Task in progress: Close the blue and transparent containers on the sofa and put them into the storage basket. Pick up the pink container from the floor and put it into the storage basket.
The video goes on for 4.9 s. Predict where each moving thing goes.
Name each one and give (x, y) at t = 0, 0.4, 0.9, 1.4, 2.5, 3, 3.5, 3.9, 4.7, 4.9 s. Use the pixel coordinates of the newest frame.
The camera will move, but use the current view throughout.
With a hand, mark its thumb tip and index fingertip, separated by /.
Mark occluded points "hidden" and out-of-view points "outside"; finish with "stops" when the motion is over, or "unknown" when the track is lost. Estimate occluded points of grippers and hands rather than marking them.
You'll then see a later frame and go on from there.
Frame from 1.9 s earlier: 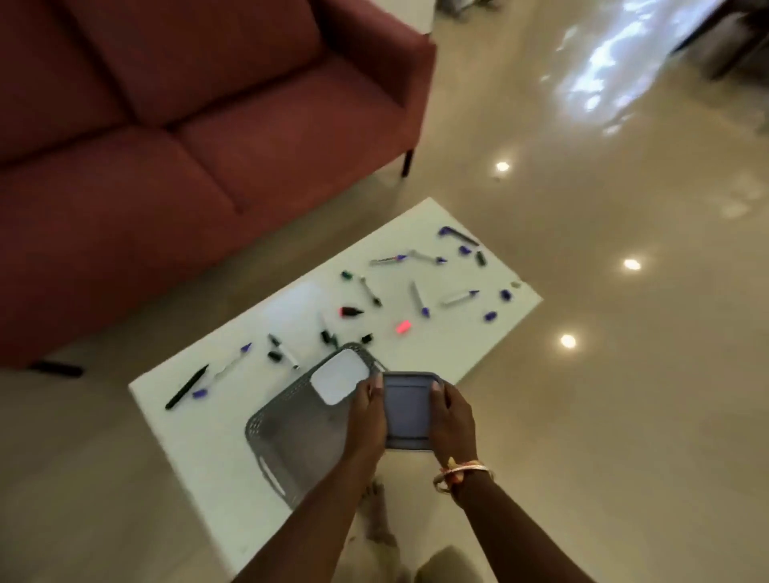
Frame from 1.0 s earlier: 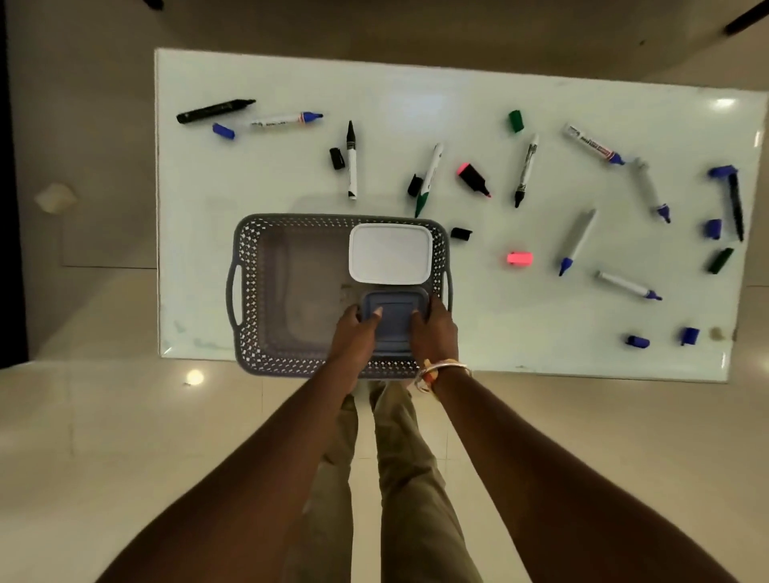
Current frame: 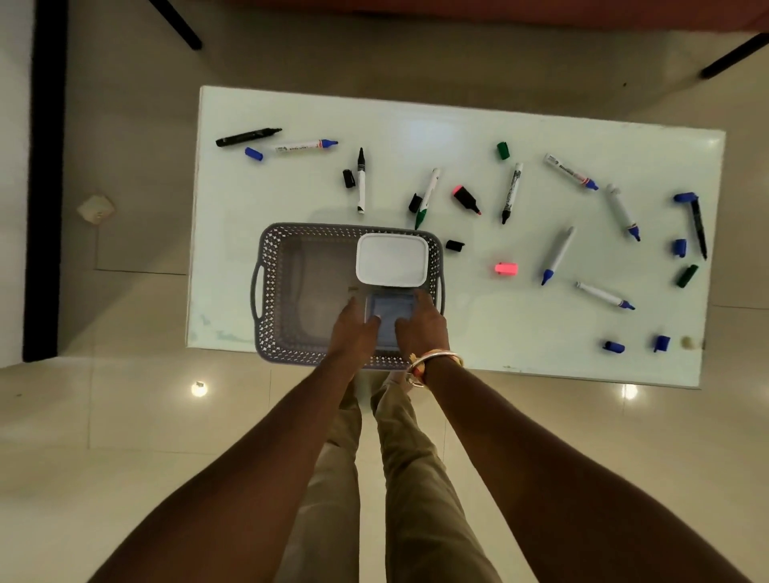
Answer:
small pink-lidded container: (96, 209) (96, 209) (96, 209) (96, 209) (89, 206) (63, 182) outside outside (260, 344) (303, 336)
left hand: (378, 312)/(356, 294) (267, 282)/(239, 253) outside outside (71, 204)/(68, 208) (35, 173)/(45, 179) outside outside (235, 349)/(244, 321) (282, 333)/(296, 310)
right hand: (405, 324)/(411, 295) (292, 287)/(311, 242) outside outside (76, 204)/(88, 189) (50, 181)/(61, 166) outside outside (242, 392)/(263, 376) (284, 372)/(301, 362)

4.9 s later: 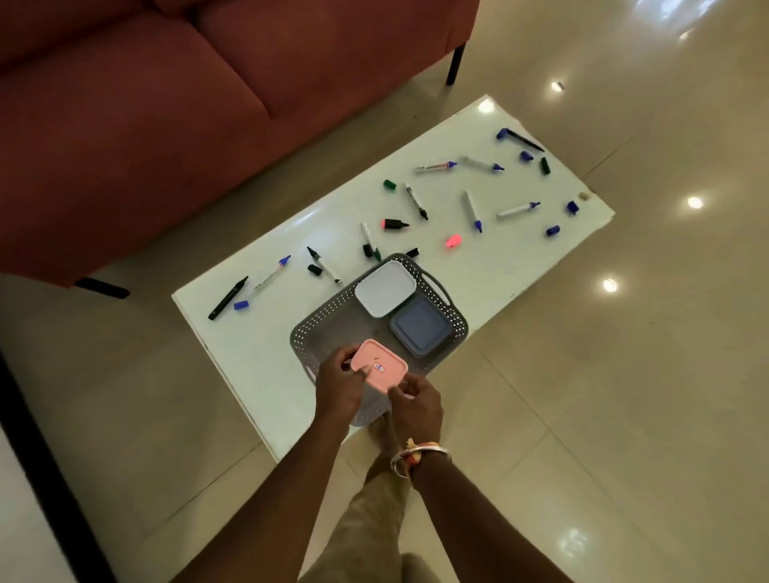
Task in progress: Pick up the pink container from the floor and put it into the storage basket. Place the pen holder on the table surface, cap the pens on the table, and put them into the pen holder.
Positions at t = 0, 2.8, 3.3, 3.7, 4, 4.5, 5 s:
small pink-lidded container: (379, 365) (391, 354) stops
left hand: (365, 370)/(361, 349) (381, 363)/(370, 342) (433, 256)/(402, 242) (588, 157)/(521, 150) (684, 110)/(599, 107) (747, 156)/(671, 150) (689, 245)/(634, 244)
right hand: (390, 388)/(394, 374) (408, 361)/(409, 364) (471, 250)/(489, 208) (579, 161)/(590, 114) (653, 138)/(650, 92) (742, 160)/(729, 111) (680, 239)/(666, 207)

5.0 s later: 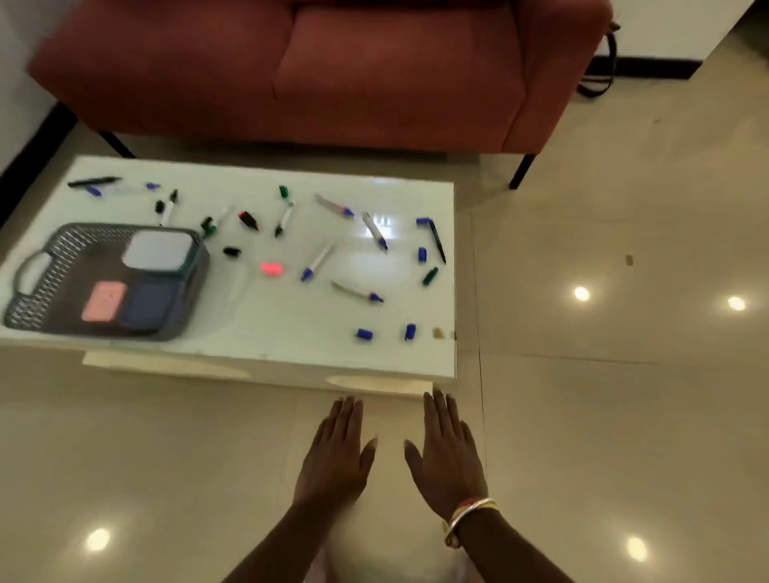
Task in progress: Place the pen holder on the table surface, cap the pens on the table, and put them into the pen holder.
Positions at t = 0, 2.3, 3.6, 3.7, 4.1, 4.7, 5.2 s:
mauve compartment pen holder: hidden (293, 356) (300, 318) (299, 317) (297, 314) (299, 318) (301, 320)
left hand: (376, 438)/(357, 393) (252, 350)/(257, 336) (257, 309)/(262, 293) (258, 308)/(263, 289) (259, 308)/(264, 288) (261, 311)/(265, 297) (359, 250)/(364, 244)
right hand: (408, 436)/(432, 388) (321, 351)/(327, 338) (324, 316)/(330, 304) (324, 315)/(331, 302) (324, 311)/(329, 295) (324, 306)/(333, 299) (354, 332)/(371, 316)

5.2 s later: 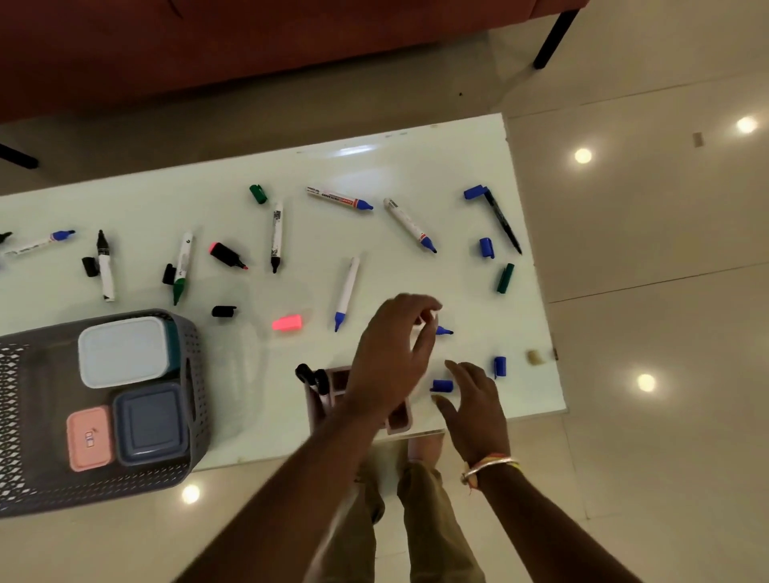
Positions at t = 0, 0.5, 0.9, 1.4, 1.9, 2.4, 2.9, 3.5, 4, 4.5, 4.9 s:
white marker with blue tip: (428, 328) (426, 333) (433, 324) (429, 324) (414, 338) (385, 381) (383, 375) stops
blue marker cap: (442, 386) (458, 365) (476, 327) (458, 320) (441, 314) (387, 374) (382, 368) stops
white marker with blue tip: (346, 292) (346, 292) (346, 292) (346, 292) (346, 292) (346, 292) (346, 292) (354, 286) (360, 278) (367, 279) (371, 283)
blue marker cap: (500, 365) (500, 365) (500, 365) (500, 365) (500, 365) (500, 365) (500, 365) (480, 356) (413, 298) (406, 305) (411, 309)
left hand: (434, 319)/(438, 304) (416, 331)/(419, 319) (426, 326)/(425, 318) (422, 330)/(424, 317) (412, 344)/(416, 334) (353, 320)/(350, 299) (338, 301)/(327, 289) (352, 294)/(343, 264) (366, 278)/(335, 256) (378, 282)/(345, 249) (385, 287)/(351, 255)
right hand: (434, 396)/(446, 362) (454, 370)/(459, 359) (486, 326)/(479, 320) (470, 316)/(463, 306) (422, 323)/(433, 294) (382, 383)/(379, 359) (404, 368)/(417, 340) (472, 358)/(481, 346) (414, 306)/(420, 301) (408, 315)/(416, 310) (416, 318)/(423, 312)

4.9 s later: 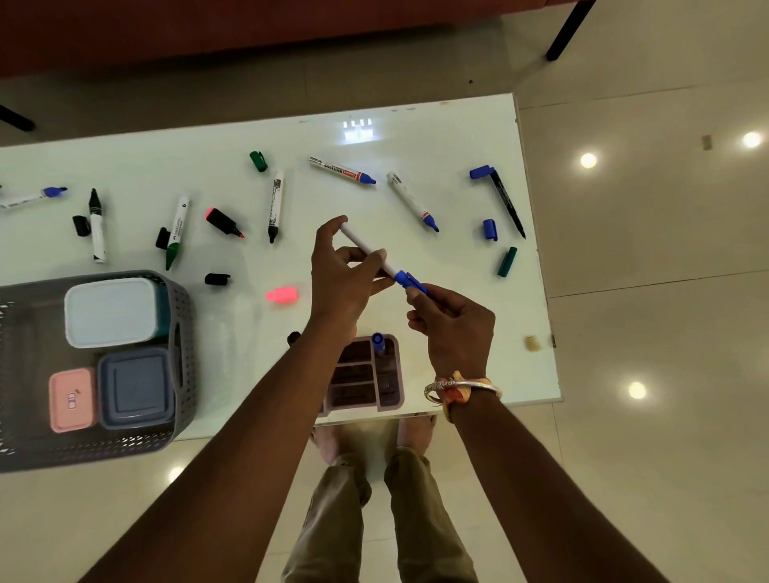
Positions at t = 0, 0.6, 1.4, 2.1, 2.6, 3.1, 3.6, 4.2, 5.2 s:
white marker with blue tip: (371, 252) (377, 251) (393, 378) (386, 351) stops
blue marker cap: (411, 282) (415, 282) (423, 386) (389, 345) stops
white marker with blue tip: (413, 202) (413, 202) (413, 202) (413, 202) (413, 202) (418, 224) (430, 233) (406, 219) (388, 372)
blue marker cap: (489, 230) (489, 230) (489, 230) (489, 230) (484, 227) (467, 232) (464, 210) (428, 194) (402, 370)
left hand: (385, 257)/(352, 222) (391, 258)/(356, 221) (331, 250)/(337, 246) (341, 244)/(341, 239) (398, 227)/(406, 212) (396, 221)/(410, 218) (426, 232)/(427, 231) (405, 219)/(412, 217) (364, 273)/(360, 261)
right hand: (415, 291)/(422, 286) (425, 287)/(417, 285) (391, 385)/(400, 371) (405, 348)/(411, 325) (479, 230)/(479, 216) (454, 230)/(462, 234) (466, 206)/(474, 204) (413, 198)/(436, 177) (386, 382)/(399, 362)

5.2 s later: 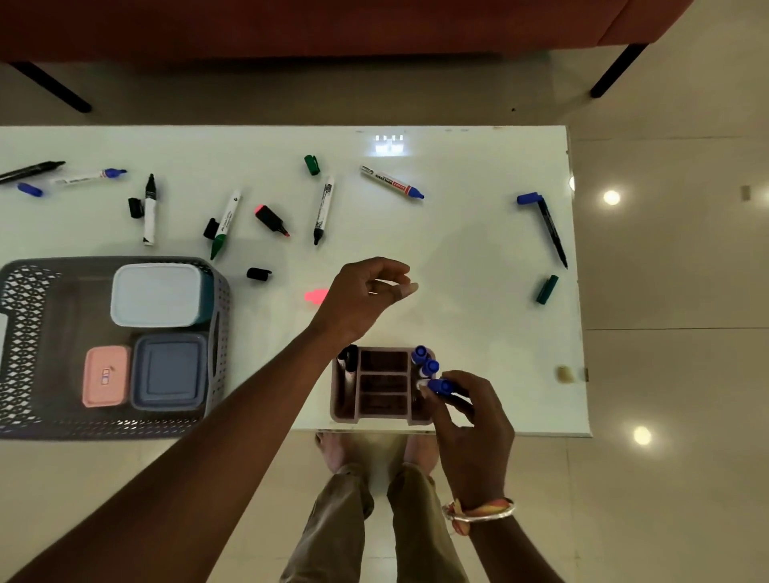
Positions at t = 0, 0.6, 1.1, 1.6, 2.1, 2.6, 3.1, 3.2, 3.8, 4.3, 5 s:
blue marker cap: (441, 386) (424, 370) stops
thin dark green pen: (553, 232) (553, 232) (551, 221) (573, 234) (604, 246) (579, 231) (518, 217) (496, 213) (404, 347) (400, 352) (395, 359)
slim green pen cap: (547, 288) (547, 288) (547, 288) (555, 281) (547, 279) (525, 267) (484, 244) (464, 244) (418, 341) (413, 348) (407, 356)
left hand: (414, 285)/(409, 272) (415, 273)/(411, 260) (469, 241)/(464, 233) (555, 286)/(543, 267) (544, 283)/(537, 284) (534, 265)/(527, 266) (483, 253)/(483, 259) (464, 254)/(465, 260) (337, 248)/(333, 241) (331, 256)/(325, 251) (392, 202)/(396, 187)
right hand: (425, 396)/(442, 377) (447, 384)/(458, 371) (548, 228)/(558, 217) (567, 228)/(572, 237) (607, 250)/(612, 245) (584, 230)/(594, 223) (505, 223)/(507, 222) (483, 222)/(484, 220) (395, 343)/(392, 343) (363, 345)/(366, 334) (526, 215)/(514, 187)

